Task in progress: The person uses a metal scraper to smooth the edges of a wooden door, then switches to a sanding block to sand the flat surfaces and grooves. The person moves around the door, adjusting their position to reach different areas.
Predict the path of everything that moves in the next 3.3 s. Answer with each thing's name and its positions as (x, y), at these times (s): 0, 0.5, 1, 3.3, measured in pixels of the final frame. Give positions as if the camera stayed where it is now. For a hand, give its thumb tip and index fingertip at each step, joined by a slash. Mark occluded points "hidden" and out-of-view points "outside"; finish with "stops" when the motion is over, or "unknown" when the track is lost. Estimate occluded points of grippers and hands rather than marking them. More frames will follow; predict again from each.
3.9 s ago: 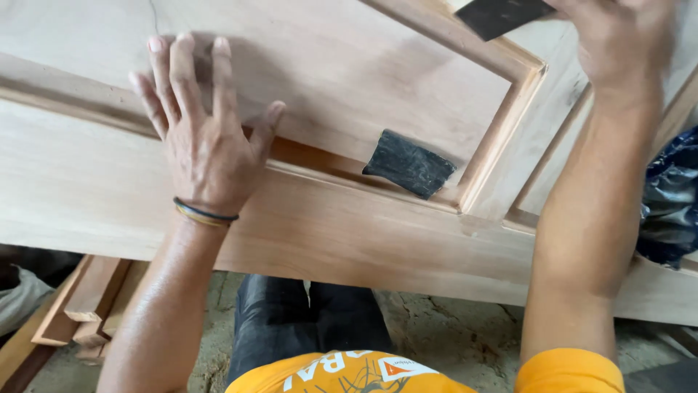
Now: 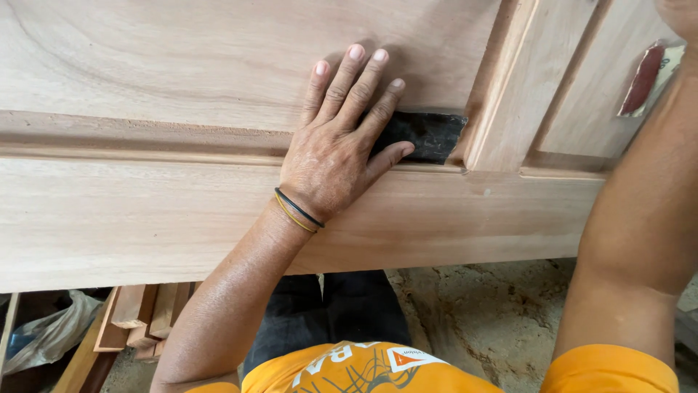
long dark metal scraper: hidden hidden outside (524, 202)
left hand: (415, 145)/(401, 82) (417, 147)/(403, 82) (411, 93)/(379, 9) (71, 226)/outside

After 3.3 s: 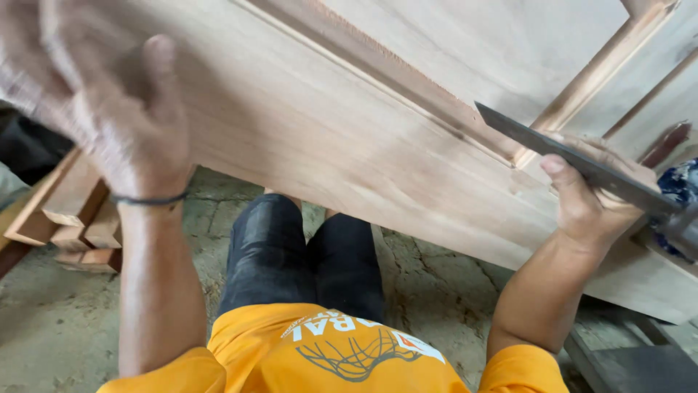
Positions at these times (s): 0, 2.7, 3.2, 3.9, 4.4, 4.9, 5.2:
long dark metal scraper: (616, 183) hidden (49, 301) (7, 355) (37, 367) (49, 365) (45, 371)
black sanding block: hidden hidden hidden (451, 52) (494, 116) (484, 124) (486, 117)
right hand: (548, 150)/(560, 139) outside/(687, 163) unknown

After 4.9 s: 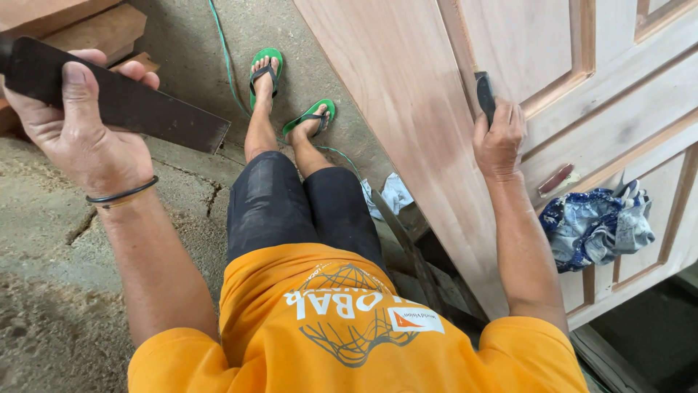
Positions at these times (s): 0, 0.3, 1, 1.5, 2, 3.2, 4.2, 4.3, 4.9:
long dark metal scraper: (60, 80) (56, 80) (94, 92) (98, 96) (101, 99) (54, 31) outside outside outside
black sanding block: (485, 96) (485, 95) (482, 81) (471, 92) (485, 95) (479, 63) outside outside outside
left hand: (74, 66)/(46, 59) (67, 66)/(55, 69) (74, 66)/(84, 72) (76, 71)/(81, 76) (72, 72)/(91, 74) (66, 16)/(31, 3) outside outside outside
right hand: (488, 115)/(492, 103) (484, 108)/(494, 106) (481, 97)/(498, 69) (466, 95)/(481, 79) (484, 96)/(492, 100) (479, 53)/(478, 65) outside outside outside

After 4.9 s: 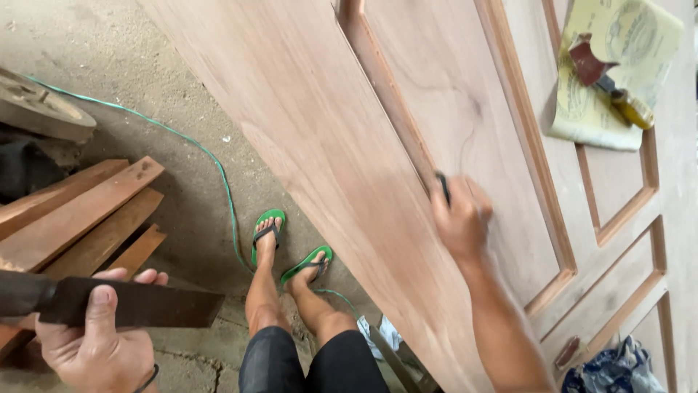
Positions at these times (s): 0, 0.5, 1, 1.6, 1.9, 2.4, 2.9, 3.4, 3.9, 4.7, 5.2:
long dark metal scraper: (76, 301) (63, 276) (34, 276) (7, 281) (40, 268) (106, 269) (217, 303) (251, 339) (314, 343) (389, 353) (325, 334)
black sanding block: (444, 188) (407, 107) (416, 113) (450, 191) (387, 73) (484, 271) (449, 224) (478, 281) (478, 284) (576, 248) (576, 248)
left hand: (101, 287)/(78, 288) (91, 268)/(71, 264) (65, 264)/(55, 264) (34, 265)/(28, 263) (64, 257)/(54, 253) (131, 260)/(105, 260) (232, 290)/(207, 289) (268, 321)/(244, 326) (328, 331)/(306, 332) (397, 343)/(379, 339) (341, 329)/(332, 326)
right hand: (441, 179)/(446, 199) (402, 97)/(411, 116) (409, 95)/(417, 117) (439, 175)/(450, 199) (383, 62)/(399, 85) (481, 260)/(491, 280) (466, 231)/(467, 237) (488, 283)/(495, 294) (494, 290)/(499, 298) (518, 322)/(538, 311) (502, 271)/(513, 274)

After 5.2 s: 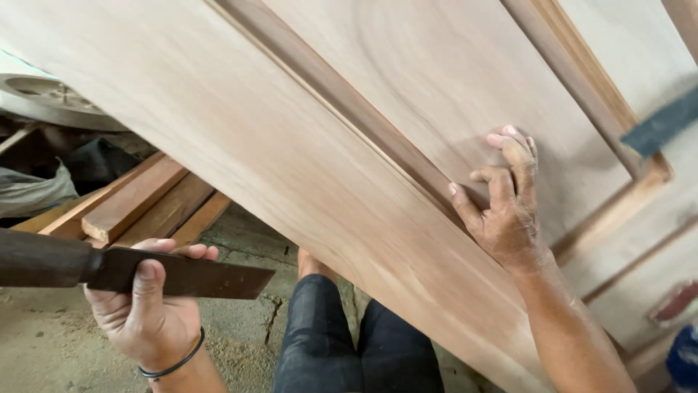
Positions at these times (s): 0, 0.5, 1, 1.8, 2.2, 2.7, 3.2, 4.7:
long dark metal scraper: (109, 269) (21, 226) outside outside outside outside outside outside
left hand: (151, 264)/(128, 261) (31, 210)/(16, 205) outside outside outside outside outside (470, 357)/(511, 336)
right hand: (457, 183)/(476, 186) (302, 59)/outside outside outside outside outside (162, 58)/(161, 63) outside

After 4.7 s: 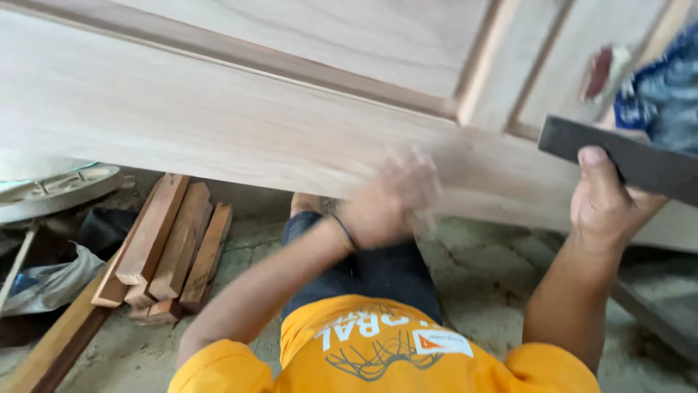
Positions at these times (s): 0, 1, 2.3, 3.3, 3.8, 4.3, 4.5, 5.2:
long dark metal scraper: (643, 164) outside outside stops
black sanding block: outside outside (326, 90) outside (101, 41) (55, 35) outside outside
left hand: (409, 206)/(431, 174) (204, 96)/(143, 61) (273, 117)/(257, 112) (8, 151)/(7, 138) outside outside outside outside
right hand: (592, 146)/(623, 144) (396, 16)/(400, 11) (313, 107)/(309, 82) outside outside outside outside outside

